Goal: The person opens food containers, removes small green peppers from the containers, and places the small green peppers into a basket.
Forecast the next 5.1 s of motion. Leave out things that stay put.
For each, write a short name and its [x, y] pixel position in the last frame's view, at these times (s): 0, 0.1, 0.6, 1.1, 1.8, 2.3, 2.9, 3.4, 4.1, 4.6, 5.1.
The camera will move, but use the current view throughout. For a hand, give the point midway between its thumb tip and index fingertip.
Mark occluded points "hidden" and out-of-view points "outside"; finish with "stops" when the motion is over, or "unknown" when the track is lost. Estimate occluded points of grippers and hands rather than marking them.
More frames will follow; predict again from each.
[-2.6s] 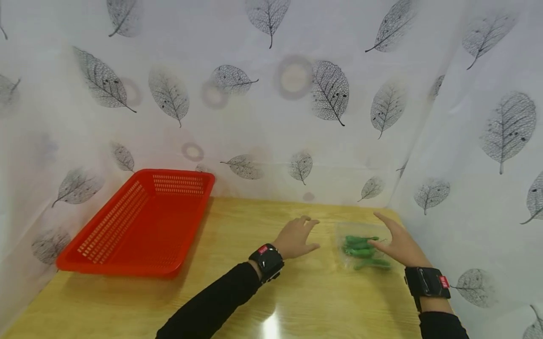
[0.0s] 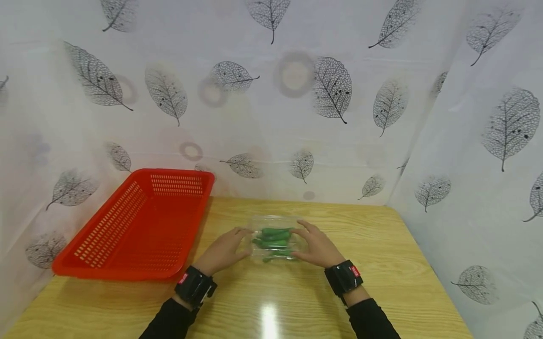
left hand: [253, 243] [250, 241] [246, 248] [249, 255] stops
right hand: [290, 244] [289, 242] [251, 256] [250, 256] [251, 251] [256, 248] [256, 247] [255, 252] [255, 251] [255, 250] [254, 245]

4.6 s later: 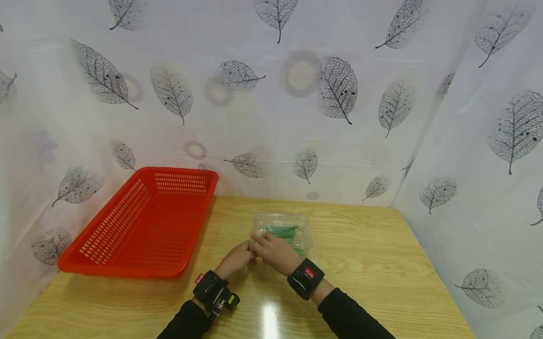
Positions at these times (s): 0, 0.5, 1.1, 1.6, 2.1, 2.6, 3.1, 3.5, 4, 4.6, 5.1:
right hand: [259, 249] [258, 245] [259, 250] [273, 244] [278, 245] [290, 244] [295, 246] [296, 246] [298, 245] [298, 246] [304, 235]

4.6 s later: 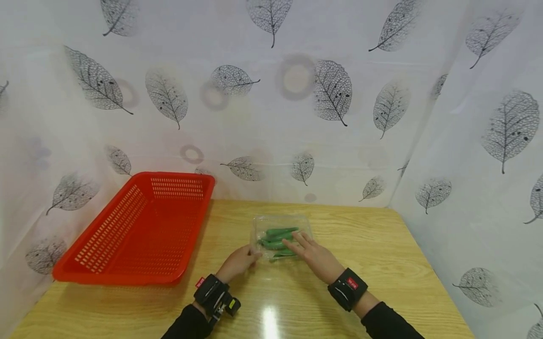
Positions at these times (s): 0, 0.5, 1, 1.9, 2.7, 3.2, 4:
left hand: [258, 258] [258, 258] [259, 259] [258, 258] [259, 258] [259, 257] [274, 252]
right hand: [296, 248] [301, 238] [305, 197] [304, 186] [306, 201] [312, 201] [303, 266]

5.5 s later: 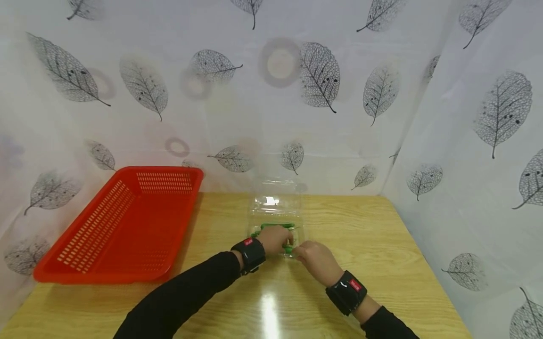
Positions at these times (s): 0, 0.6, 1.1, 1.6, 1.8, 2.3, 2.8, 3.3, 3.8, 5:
small green pepper: [288, 250] [288, 250] [289, 250] [288, 249] [288, 249] [289, 244] [291, 240] [284, 234] [274, 240] [183, 193]
left hand: [289, 249] [289, 249] [291, 251] [290, 252] [289, 252] [289, 248] [288, 244] [281, 236] [269, 241] [192, 193]

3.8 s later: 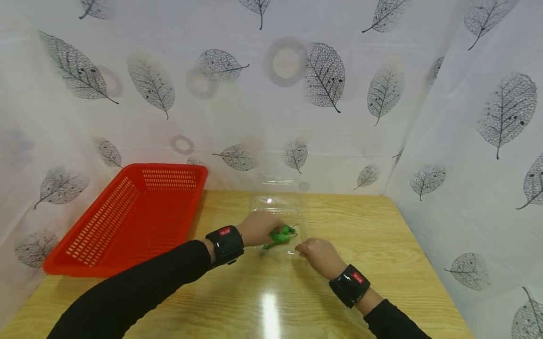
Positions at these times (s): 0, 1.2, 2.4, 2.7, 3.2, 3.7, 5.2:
small green pepper: [278, 237] [189, 190] [165, 183] [163, 184] [170, 190] [175, 194] [177, 206]
left hand: [273, 239] [197, 190] [169, 181] [167, 183] [171, 191] [175, 195] [176, 210]

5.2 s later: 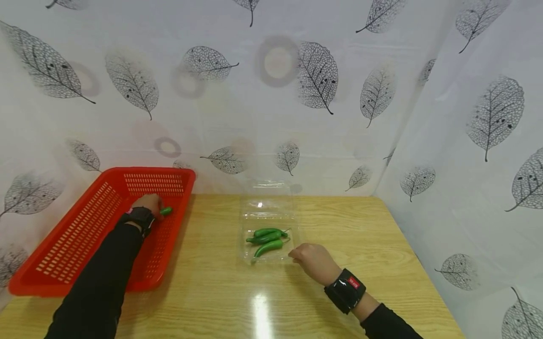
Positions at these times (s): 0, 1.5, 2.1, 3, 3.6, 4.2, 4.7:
left hand: [161, 216] [154, 211] [159, 193] [230, 200] [256, 217] [269, 236] [269, 246]

